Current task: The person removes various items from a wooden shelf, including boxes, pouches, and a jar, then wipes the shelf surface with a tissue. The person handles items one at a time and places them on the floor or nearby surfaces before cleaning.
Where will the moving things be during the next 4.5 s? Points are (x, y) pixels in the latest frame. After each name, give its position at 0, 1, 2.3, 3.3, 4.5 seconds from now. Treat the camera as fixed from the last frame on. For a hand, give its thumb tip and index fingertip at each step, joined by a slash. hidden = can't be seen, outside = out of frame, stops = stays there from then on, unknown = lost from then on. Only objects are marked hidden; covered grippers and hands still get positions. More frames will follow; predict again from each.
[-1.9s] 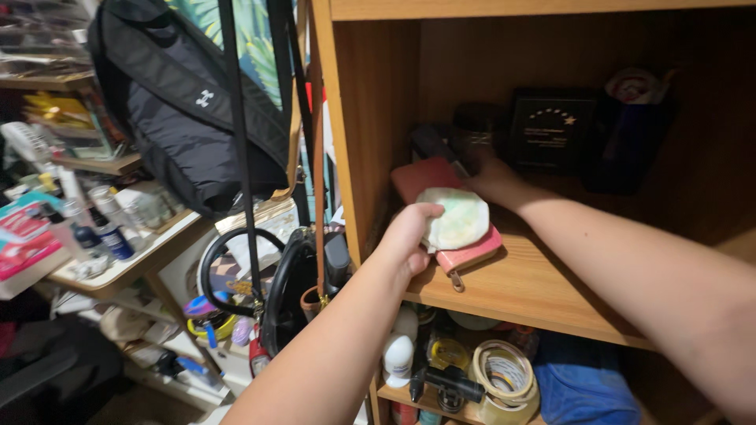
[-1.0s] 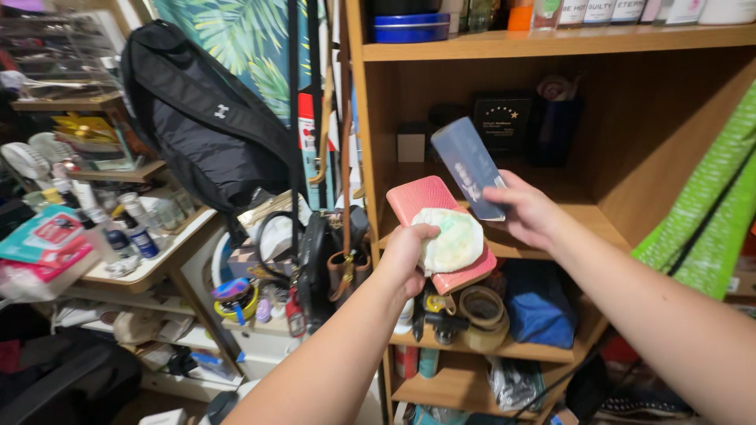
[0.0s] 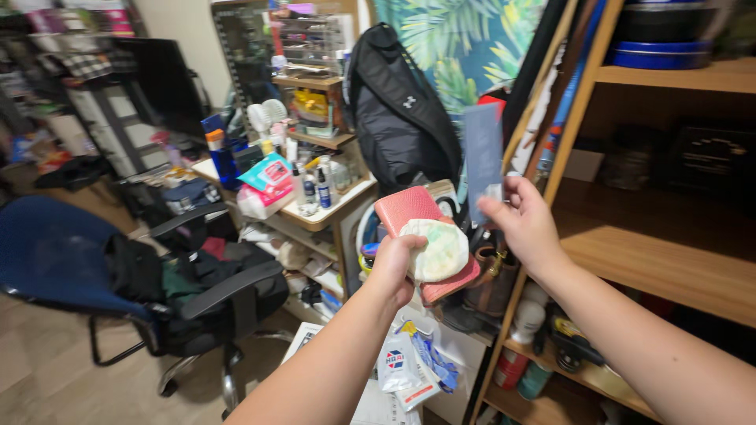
pink wallet with white round pouch: (430, 246) (335, 274) (273, 306) (392, 369) (384, 370)
slim blue-grey box: (483, 163) (337, 239) (270, 286) (397, 351) (389, 359)
left hand: (423, 240)/(433, 222) (312, 243)/(332, 243) (265, 283)/(283, 283) (395, 346)/(391, 354) (390, 372)/(379, 362)
right hand: (482, 205)/(485, 189) (353, 258)/(355, 245) (384, 323)/(382, 330) (403, 356)/(394, 359) (394, 371)/(401, 367)

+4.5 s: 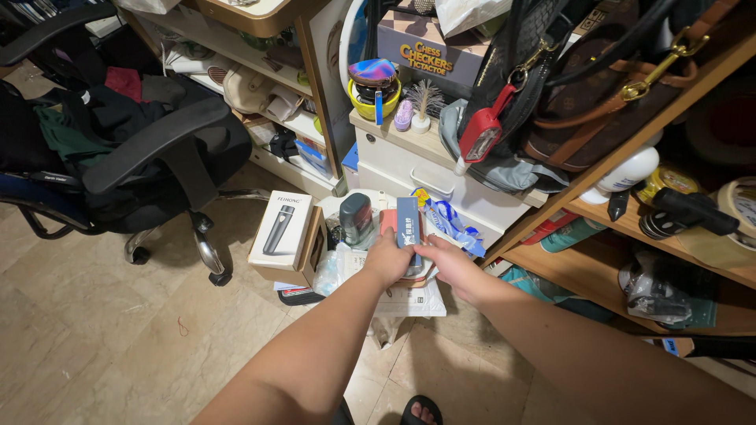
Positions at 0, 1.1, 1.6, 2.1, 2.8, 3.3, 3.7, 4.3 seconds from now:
pink wallet with white round pouch: (404, 246) (430, 241) stops
left hand: (411, 246)/(393, 234) (479, 219)/(454, 173) outside outside outside outside outside outside
right hand: (419, 246)/(423, 238) (490, 214)/(524, 158) outside outside outside outside outside outside

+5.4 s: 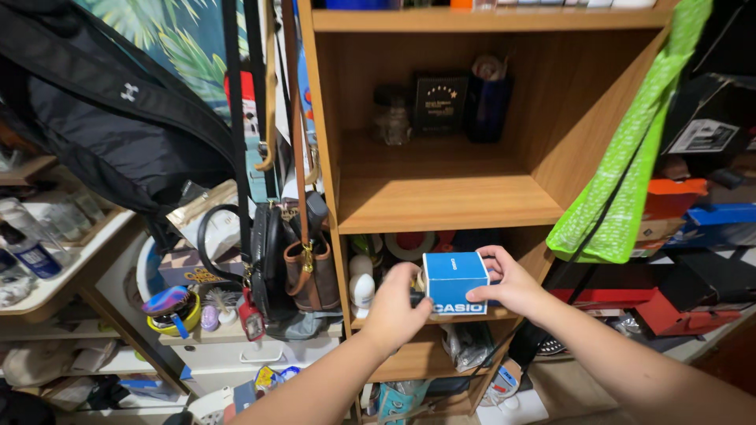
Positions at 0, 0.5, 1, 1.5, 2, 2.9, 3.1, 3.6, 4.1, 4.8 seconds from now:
blue Casio box: (456, 283) (437, 265) stops
clear coin jar with black lid: (392, 114) (392, 114) (392, 114) (392, 114) (392, 114) (391, 115) (392, 114) (393, 139) (429, 156) outside
left hand: (429, 298)/(418, 269) (419, 280)/(418, 266) (427, 278)/(421, 249) (417, 214)/(413, 185) (404, 156)/(371, 129) (413, 114)/(374, 87) (416, 108)/(379, 82) (418, 121)/(378, 94) (465, 138)/(411, 88) outside
right hand: (470, 296)/(473, 253) (445, 276)/(452, 243) (446, 278)/(456, 247) (448, 221)/(455, 192) (420, 173)/(434, 141) (420, 158)/(436, 132) (422, 158)/(438, 134) (419, 165)/(434, 139) (422, 188)/(457, 117) outside

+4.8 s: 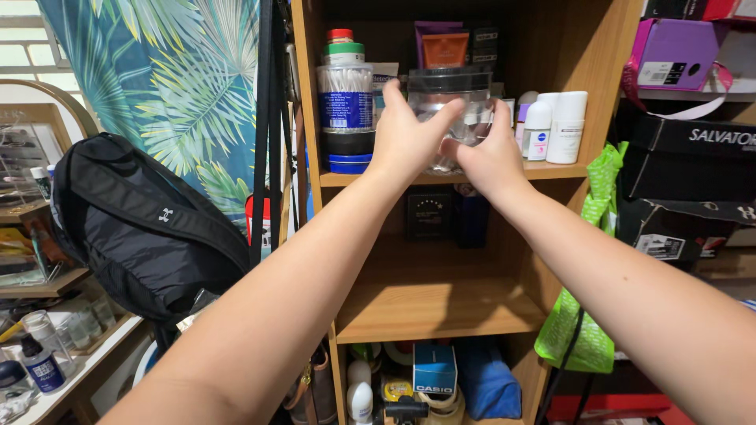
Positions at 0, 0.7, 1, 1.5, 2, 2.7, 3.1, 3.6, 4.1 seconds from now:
clear coin jar with black lid: (449, 118) (426, 132) stops
black perfume box with stars: (428, 213) (428, 213) (428, 213) (428, 213) (428, 213) (437, 225) (438, 227) (437, 246) (492, 264)
left hand: (460, 107)/(393, 80) (424, 155)/(401, 120) (432, 238)/(428, 198) (433, 263)/(417, 236) (414, 243)/(410, 231) (430, 228)/(424, 213) (434, 233)/(418, 224) (426, 248)/(418, 239) (463, 272)/(457, 246)
right hand: (439, 144)/(482, 100) (448, 173)/(495, 125) (458, 268)/(481, 233) (456, 284)/(471, 255) (442, 267)/(457, 245) (444, 267)/(455, 244) (443, 266)/(454, 244) (448, 262)/(466, 238) (508, 290)/(503, 267)

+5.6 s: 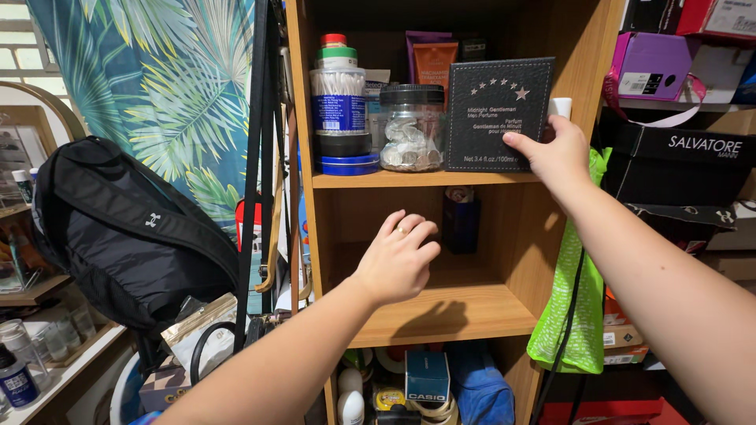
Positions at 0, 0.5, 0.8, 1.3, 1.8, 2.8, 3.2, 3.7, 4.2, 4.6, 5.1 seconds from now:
blue WIKO bag with items: (461, 222) (461, 222) (461, 222) (461, 222) (458, 228) (437, 235) (434, 250) (403, 358) outside outside outside
left hand: (421, 266)/(428, 254) (418, 289)/(420, 279) (424, 295)/(423, 267) (430, 283)/(423, 258) (436, 289)/(422, 253) (428, 292)/(409, 261) (424, 292)/(398, 265) (386, 341)/(348, 295) outside/(263, 377) outside outside
right hand: (510, 140)/(530, 128) (511, 160)/(558, 141) (466, 270)/(482, 249) (460, 253)/(466, 227) (456, 231)/(458, 206) (436, 222)/(441, 212) (437, 236)/(448, 225) (440, 290)/(469, 279) (382, 387)/(420, 376) outside outside

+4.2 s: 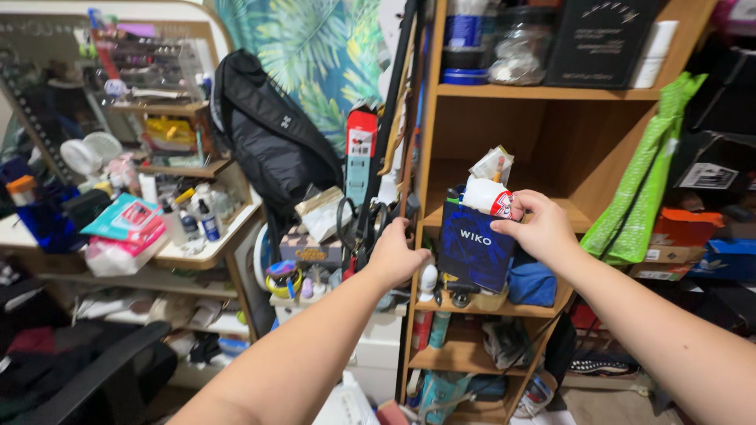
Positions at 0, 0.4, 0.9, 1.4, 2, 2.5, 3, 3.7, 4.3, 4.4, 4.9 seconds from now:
blue WIKO bag with items: (477, 244) (449, 290) (482, 345) (469, 362) (464, 355) (466, 349) (466, 349) hidden hidden hidden hidden
left hand: (428, 253)/(406, 222) (422, 297)/(406, 269) (450, 355)/(451, 349) (452, 374)/(452, 369) (455, 357)/(457, 349) (447, 360)/(442, 341) (439, 361)/(434, 337) (394, 345)/(381, 314) (307, 343)/(285, 306) (286, 340)/(269, 304) (165, 308)/(153, 272)
right hand: (495, 227)/(523, 221) (469, 286)/(492, 279) (489, 353)/(503, 345) (479, 372)/(489, 365) (475, 357)/(476, 346) (480, 354)/(482, 340) (472, 362)/(468, 336) (435, 357)/(423, 321) (361, 344)/(344, 303) (337, 336)/(320, 295) (206, 299)/(194, 259)

